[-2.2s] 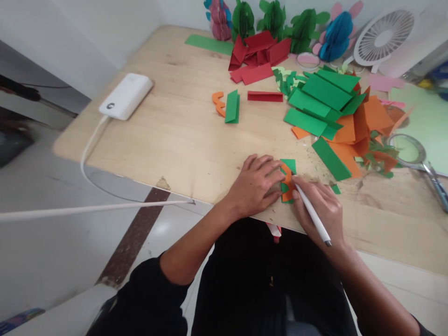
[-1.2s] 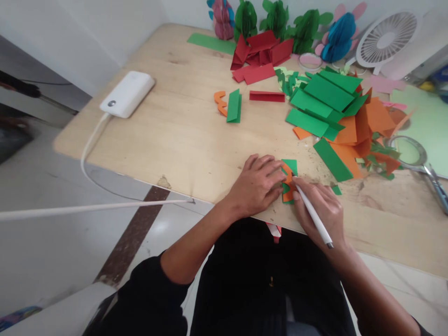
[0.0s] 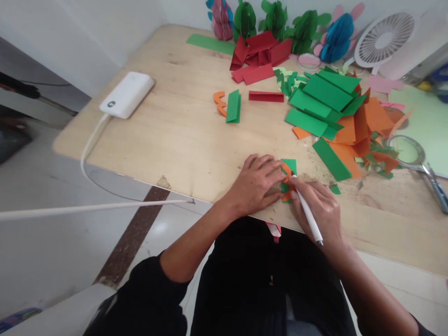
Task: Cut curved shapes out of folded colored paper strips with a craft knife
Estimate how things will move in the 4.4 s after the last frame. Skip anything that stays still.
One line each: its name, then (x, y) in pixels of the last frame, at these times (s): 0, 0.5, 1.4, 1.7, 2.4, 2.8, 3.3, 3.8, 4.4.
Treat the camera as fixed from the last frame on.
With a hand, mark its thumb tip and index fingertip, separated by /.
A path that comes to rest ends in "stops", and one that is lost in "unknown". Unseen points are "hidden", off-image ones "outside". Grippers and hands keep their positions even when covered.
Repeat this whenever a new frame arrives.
white pen-shaped craft tool: (308, 213) (308, 212) (307, 214) (306, 214) (307, 213) (342, 198) (335, 195) stops
left hand: (283, 195)/(285, 180) (281, 192)/(285, 180) (283, 194)/(285, 180) (282, 195)/(284, 181) (281, 203)/(287, 191) (278, 202)/(285, 193) stops
right hand: (293, 192)/(286, 180) (294, 193)/(286, 178) (292, 193)/(288, 181) (292, 193)/(288, 181) (295, 192)/(287, 181) (310, 182)/(304, 180) (306, 179)/(302, 181) (305, 181)/(302, 182) (304, 182)/(301, 186)

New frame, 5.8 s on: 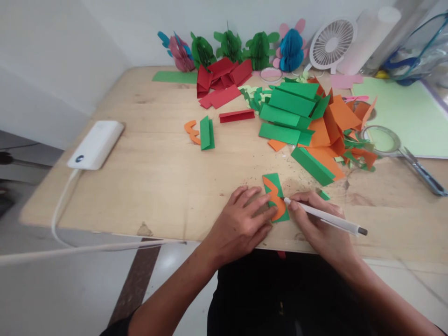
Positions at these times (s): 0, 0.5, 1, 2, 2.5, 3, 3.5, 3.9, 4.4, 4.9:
white pen-shaped craft tool: (324, 216) (323, 211) (320, 211) (321, 210) (335, 217) (325, 209) (325, 214) (328, 221) (328, 230) (327, 235)
right hand: (292, 203)/(289, 206) (288, 199)/(287, 202) (288, 199)/(286, 202) (291, 196)/(287, 195) (298, 204)/(293, 202) (289, 200)/(287, 201) (290, 203)/(288, 204) (293, 206)/(292, 208) (295, 212)/(292, 210) (295, 215)/(293, 215)

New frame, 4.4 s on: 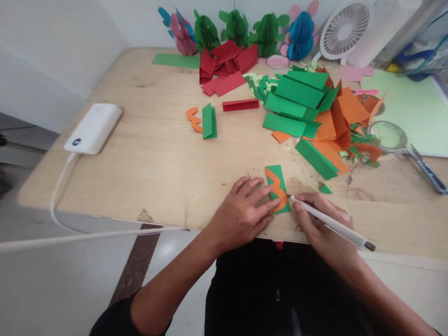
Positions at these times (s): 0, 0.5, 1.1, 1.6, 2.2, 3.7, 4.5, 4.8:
white pen-shaped craft tool: (330, 222) (329, 227) (328, 235) (328, 238) (328, 243) (325, 248) (314, 258) (320, 262)
right hand: (298, 204)/(295, 202) (297, 207)/(295, 206) (297, 212)/(295, 212) (297, 215)/(294, 214) (296, 218)/(294, 217) (293, 222)/(291, 220) (284, 228)/(280, 226) (286, 230)/(281, 229)

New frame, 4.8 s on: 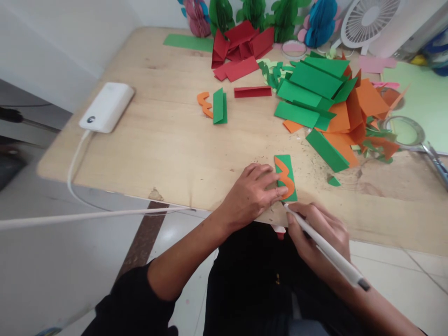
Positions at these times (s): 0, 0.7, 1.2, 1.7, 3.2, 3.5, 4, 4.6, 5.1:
white pen-shaped craft tool: (326, 246) (317, 226) (316, 228) (319, 226) (311, 206) (311, 206) (326, 181) (317, 176) (315, 178)
left hand: (282, 196)/(286, 192) (283, 194)/(287, 190) (284, 194)/(286, 191) (283, 195)/(288, 191) (279, 197)/(281, 194) (275, 197)/(280, 192) stops
right hand: (292, 215)/(288, 214) (297, 200)/(290, 185) (297, 200)/(288, 187) (297, 199)/(290, 186) (290, 184)/(282, 171) (290, 184)/(281, 171) (290, 169)/(284, 165) (284, 167)/(281, 167) (282, 168)/(280, 167)

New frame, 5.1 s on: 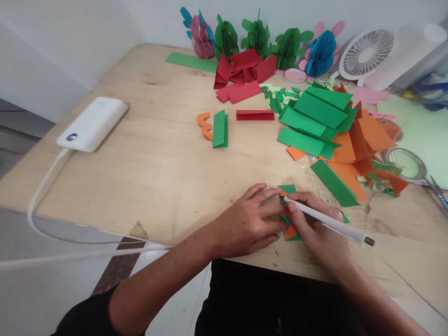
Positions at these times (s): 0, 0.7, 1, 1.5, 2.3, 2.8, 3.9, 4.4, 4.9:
white pen-shaped craft tool: (328, 220) (333, 230) (336, 232) (339, 234) (335, 245) (334, 244) (334, 205) stops
right hand: (290, 204)/(287, 202) (294, 209)/(290, 208) (296, 210)/(293, 210) (298, 212)/(295, 212) (300, 216)/(292, 209) (299, 214)/(291, 209) (292, 203)/(291, 207) stops

